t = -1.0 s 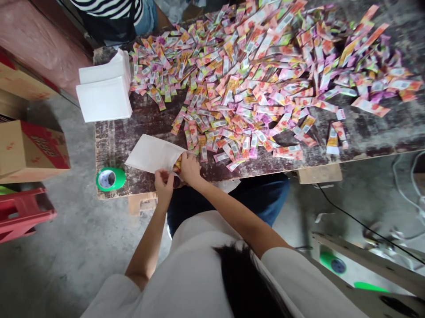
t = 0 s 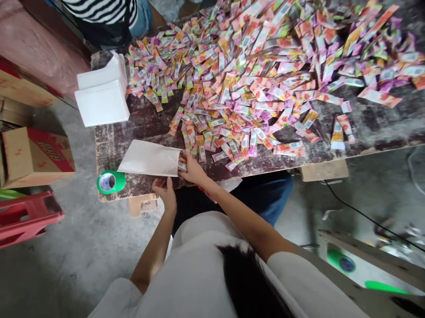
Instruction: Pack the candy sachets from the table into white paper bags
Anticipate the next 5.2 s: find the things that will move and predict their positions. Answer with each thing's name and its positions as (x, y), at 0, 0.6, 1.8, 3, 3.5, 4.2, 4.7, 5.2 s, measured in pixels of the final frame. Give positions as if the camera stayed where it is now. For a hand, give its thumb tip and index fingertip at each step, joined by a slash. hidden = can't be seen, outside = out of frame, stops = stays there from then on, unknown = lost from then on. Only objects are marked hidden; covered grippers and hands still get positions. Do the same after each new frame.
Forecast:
white paper bag: (150, 159) (158, 156) (143, 171) hidden hidden (185, 157) (184, 158) (186, 162)
bunch of candy sachets: (182, 163) (176, 169) (173, 168) hidden hidden hidden hidden hidden
left hand: (168, 176)/(159, 174) (177, 165)/(175, 162) (179, 182)/(182, 187) unknown
right hand: (180, 171)/(184, 150) (176, 186)/(172, 162) (170, 175)/(167, 160) unknown

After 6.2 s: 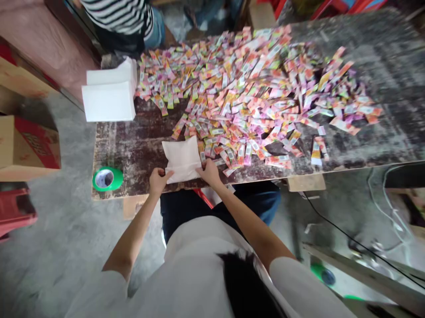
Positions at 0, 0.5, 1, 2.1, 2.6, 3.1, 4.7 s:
white paper bag: (183, 160) (185, 171) outside hidden hidden hidden hidden
left hand: (171, 173)/(165, 173) (173, 181)/(173, 180) (147, 172)/(152, 174) (179, 109)/(173, 102) (194, 97)/(185, 88) (218, 86)/(215, 71) (192, 136)/(191, 134)
right hand: (198, 170)/(201, 168) (199, 176)/(193, 172) outside (202, 126)/(201, 117) (246, 118)/(260, 116) (225, 97)/(229, 86) (244, 137)/(241, 132)

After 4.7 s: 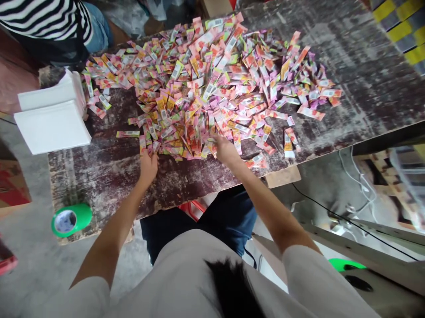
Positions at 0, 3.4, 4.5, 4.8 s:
bunch of candy sachets: hidden (225, 146) (200, 140) (212, 147)
handful of pink and orange candy sachets: hidden (169, 134) (165, 155) (153, 161)
left hand: (159, 152)/(158, 149) (175, 133)/(168, 131) (173, 160)/(167, 158) (164, 157)/(161, 156)
right hand: (214, 143)/(211, 138) (217, 144)/(217, 146) (193, 146)/(199, 144) (201, 155)/(204, 151)

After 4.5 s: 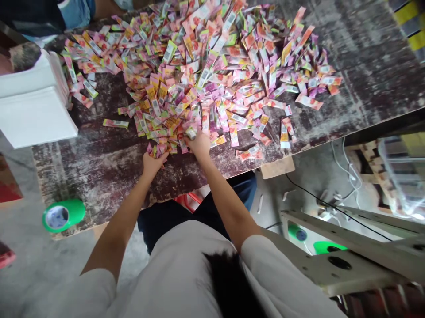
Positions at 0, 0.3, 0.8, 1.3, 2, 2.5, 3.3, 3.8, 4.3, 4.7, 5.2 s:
bunch of candy sachets: (195, 133) (207, 140) (235, 117) (226, 118) (241, 112) (228, 107) (218, 119) (206, 143) (190, 181) (188, 177) (191, 170)
handful of pink and orange candy sachets: (158, 148) (146, 155) (146, 129) (149, 140) (152, 141) (151, 135) (149, 127) (163, 145) hidden hidden hidden
left hand: (167, 154)/(161, 151) (157, 151)/(154, 149) (161, 138)/(154, 133) (162, 143)/(155, 139) (166, 140)/(162, 139) unknown
right hand: (187, 139)/(194, 136) (195, 148)/(199, 144) (217, 122)/(222, 122) (214, 124)/(217, 125) (225, 119)/(229, 118) (220, 113)/(225, 113) (206, 124)/(211, 122) (191, 150)/(195, 137) (182, 207)/(181, 194) (175, 194)/(179, 188) (180, 183)/(183, 180)

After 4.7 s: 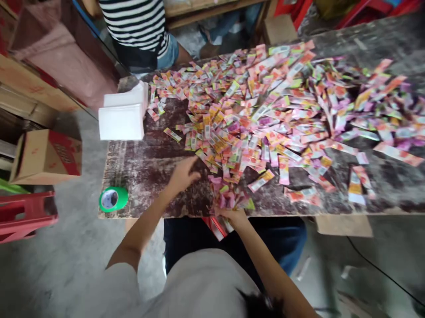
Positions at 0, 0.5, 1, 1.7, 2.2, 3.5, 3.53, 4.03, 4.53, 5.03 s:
white paper bag: (122, 123) (123, 122) (171, 166) (168, 171) (165, 170) (179, 152) (177, 152) (170, 161) (176, 173) (174, 169)
bunch of candy sachets: (230, 196) (232, 190) (208, 193) (201, 181) (192, 187) (195, 191) (195, 191) (199, 196) (194, 198) (193, 192)
left hand: (199, 170)/(197, 158) (140, 136)/(135, 134) (174, 188)/(175, 182) (181, 192)/(185, 188) (183, 180)/(183, 184) (184, 194)/(185, 193) (184, 196)/(186, 194) (199, 192)/(195, 182) unknown
right hand: (214, 209)/(217, 204) (218, 200)/(221, 198) (207, 205)/(209, 191) (204, 192)/(205, 184) (199, 193)/(198, 180) (190, 189)/(193, 185) (191, 190)/(193, 185) (191, 208)/(194, 181) (186, 209)/(191, 185) (187, 205)/(192, 179)

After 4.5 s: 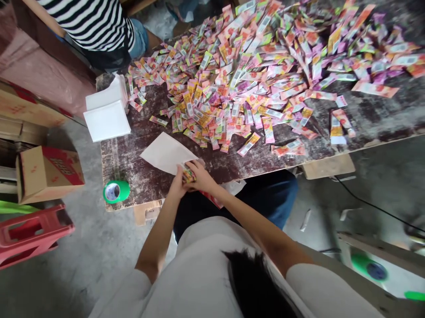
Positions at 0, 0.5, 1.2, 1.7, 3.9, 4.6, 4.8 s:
white paper bag: (168, 155) (166, 152) (160, 167) (158, 164) (182, 164) (184, 167) (184, 168)
bunch of candy sachets: (189, 174) (188, 169) (181, 174) (179, 177) hidden hidden hidden
right hand: (184, 185)/(184, 163) (184, 181)/(184, 158) (180, 185)/(176, 166) (178, 183)/(173, 170) (210, 183)/(202, 179) unknown

